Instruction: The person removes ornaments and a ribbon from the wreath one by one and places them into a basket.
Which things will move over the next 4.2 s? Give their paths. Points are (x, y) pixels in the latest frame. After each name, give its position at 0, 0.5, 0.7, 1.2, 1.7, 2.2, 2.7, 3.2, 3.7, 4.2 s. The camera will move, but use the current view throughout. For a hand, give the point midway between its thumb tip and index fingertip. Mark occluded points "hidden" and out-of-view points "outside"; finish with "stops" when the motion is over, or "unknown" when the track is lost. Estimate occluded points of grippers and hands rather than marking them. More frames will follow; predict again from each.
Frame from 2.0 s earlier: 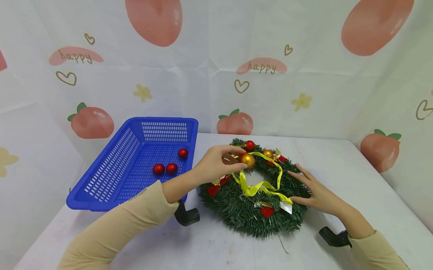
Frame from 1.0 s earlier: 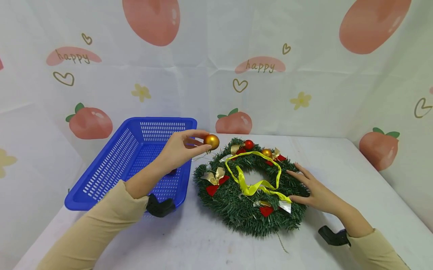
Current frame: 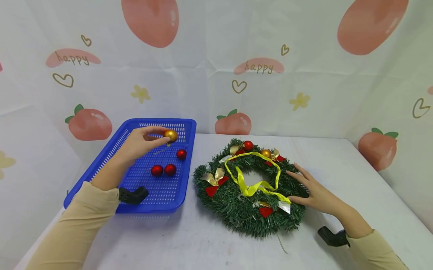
gold ball ornament: (170, 137) (162, 136) (160, 136) (159, 144) (159, 150) (167, 168) stops
left hand: (165, 135) (156, 135) (153, 135) (153, 144) (154, 150) (154, 148) (184, 145) (227, 143) (249, 140) (251, 137)

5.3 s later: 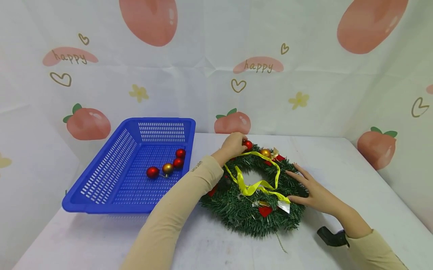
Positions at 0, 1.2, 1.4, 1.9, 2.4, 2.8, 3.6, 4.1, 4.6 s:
red ball ornament: (248, 145) (247, 137) (246, 139) (240, 140) (234, 141) (220, 138) (188, 136) (171, 136) (164, 138)
left hand: (246, 144) (243, 135) (242, 137) (234, 138) (227, 140) (212, 137) (178, 135) (162, 134) (155, 135)

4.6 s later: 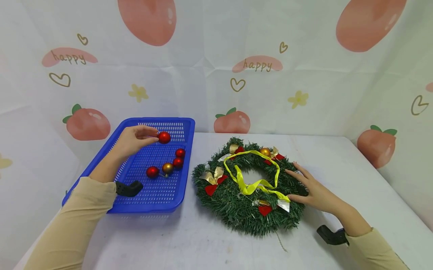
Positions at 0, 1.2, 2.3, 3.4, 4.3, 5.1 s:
red ball ornament: (164, 137) hidden (154, 142) stops
left hand: (154, 135) (168, 137) (237, 150) (269, 141) (266, 151) (268, 147)

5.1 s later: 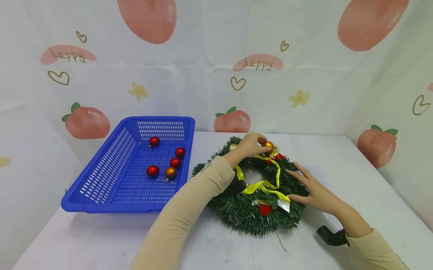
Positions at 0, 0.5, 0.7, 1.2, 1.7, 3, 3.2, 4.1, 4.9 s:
gold ball ornament: (268, 147) (270, 147) (265, 150) (252, 150) (239, 153) (195, 138) (187, 135) (162, 134) (157, 140)
left hand: (268, 146) (269, 146) (264, 149) (250, 152) (237, 152) (190, 137) (181, 136) (155, 132) (150, 139)

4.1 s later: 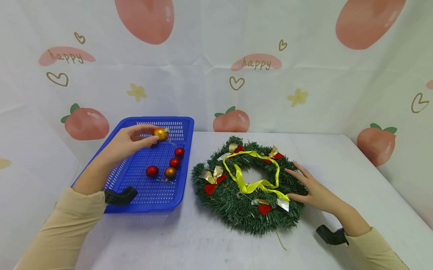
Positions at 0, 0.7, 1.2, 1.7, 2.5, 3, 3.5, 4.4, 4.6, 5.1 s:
gold ball ornament: (160, 134) (155, 140) (158, 145) (159, 150) (163, 166) stops
left hand: (154, 133) (149, 139) (153, 144) (155, 150) (153, 151) (183, 148) (218, 160) (251, 178) (251, 181) (246, 186)

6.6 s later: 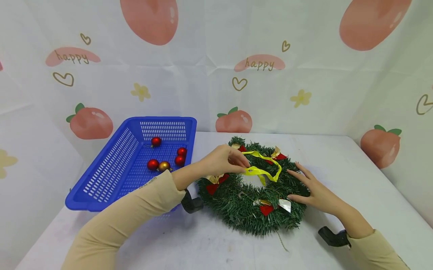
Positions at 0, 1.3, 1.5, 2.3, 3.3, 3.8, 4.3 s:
yellow ribbon: (259, 171) (250, 152) (248, 151) (239, 147) (222, 135) (211, 125) (193, 122)
left hand: (245, 171) (239, 145) (237, 142) (229, 132) (211, 113) (196, 100) (181, 90)

